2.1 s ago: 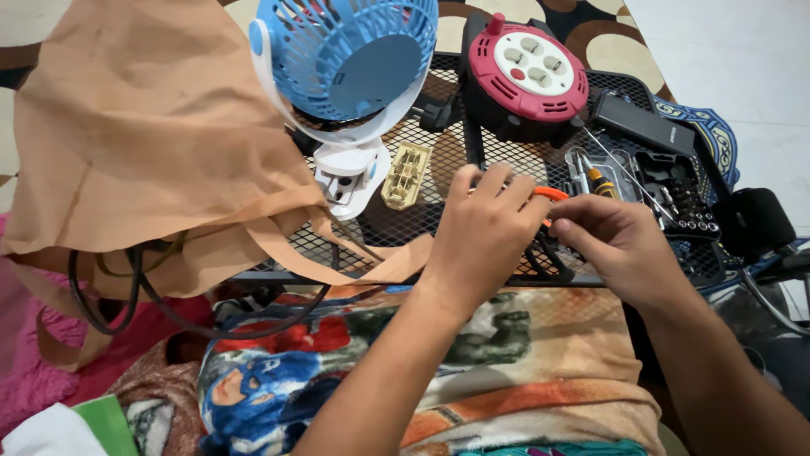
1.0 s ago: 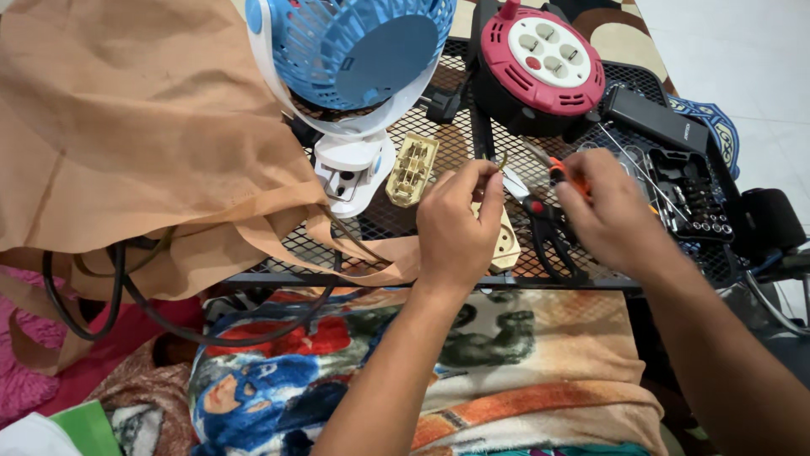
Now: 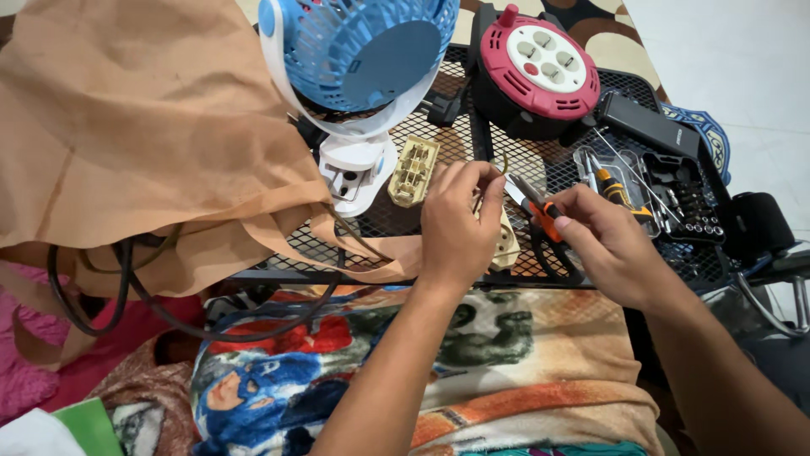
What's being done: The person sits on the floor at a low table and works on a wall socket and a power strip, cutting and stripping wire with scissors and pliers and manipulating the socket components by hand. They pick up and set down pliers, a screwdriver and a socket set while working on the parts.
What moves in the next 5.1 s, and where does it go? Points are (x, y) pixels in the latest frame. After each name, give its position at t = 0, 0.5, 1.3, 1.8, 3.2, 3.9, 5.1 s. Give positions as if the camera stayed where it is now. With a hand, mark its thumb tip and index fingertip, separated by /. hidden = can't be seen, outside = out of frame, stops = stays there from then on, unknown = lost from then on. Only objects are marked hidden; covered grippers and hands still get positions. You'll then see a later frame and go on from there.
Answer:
orange-handled pliers: (543, 214) (551, 199) (529, 203) (583, 164) (658, 192) (661, 191) (522, 162)
brown electrical wire: (499, 174) (504, 184) (492, 185) (489, 188) (479, 185) (478, 185) (485, 182)
left hand: (502, 179)/(495, 179) (513, 184)/(510, 179) (501, 189)/(491, 201) (497, 188)/(492, 199) (481, 193)/(473, 189) (481, 198)/(472, 196) (489, 196)/(483, 193)
right hand: (560, 221)/(552, 217) (563, 211)/(566, 201) (540, 210)/(531, 201) (586, 171)/(572, 166) (639, 200)/(642, 186) (655, 205)/(635, 165) (525, 178)/(525, 145)

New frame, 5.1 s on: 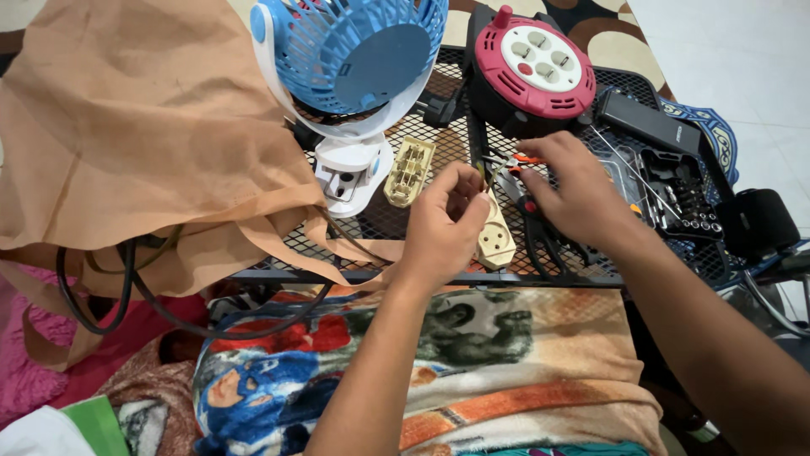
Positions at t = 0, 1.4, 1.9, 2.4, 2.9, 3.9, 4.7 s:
black-handled scissors: (533, 222) (533, 222) (533, 222) (533, 222) (571, 235) (647, 259) (643, 247)
brown electrical wire: (483, 182) (484, 180) (484, 180) (487, 178) (505, 170) (472, 206) (472, 212)
left hand: (488, 196)/(481, 193) (488, 194)/(486, 192) (487, 192)/(484, 194) (492, 190)/(486, 192) (512, 181)/(502, 175) (594, 178)/(588, 177) (596, 187)/(592, 187)
right hand: (524, 179)/(524, 145) (548, 253)/(558, 222) (549, 229)/(560, 199) (559, 223)/(568, 195) (581, 257)/(566, 225) (644, 270)/(596, 261) (633, 258)/(593, 246)

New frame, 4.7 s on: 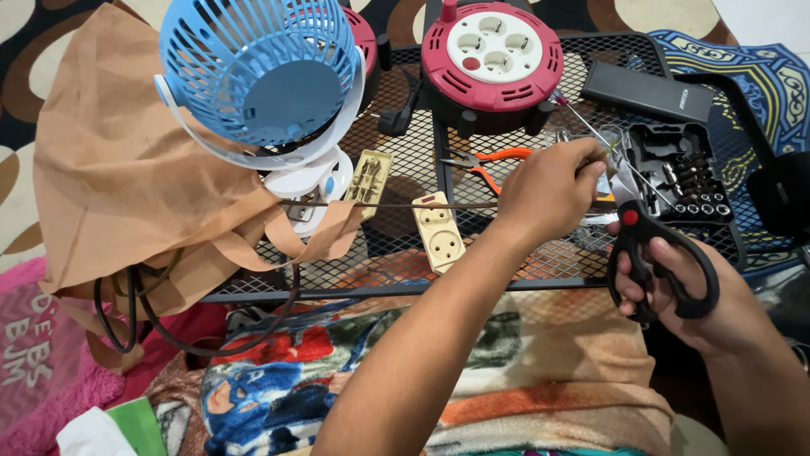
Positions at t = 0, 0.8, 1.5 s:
black-handled scissors: (643, 234) (654, 223) (582, 192)
brown electrical wire: (471, 205) (451, 219) (432, 215)
left hand: (602, 165)/(602, 165) (587, 145)/(588, 142) (413, 161)/(424, 175)
right hand: (657, 239)/(615, 228) (652, 246)/(642, 213) (579, 218)/(607, 175)

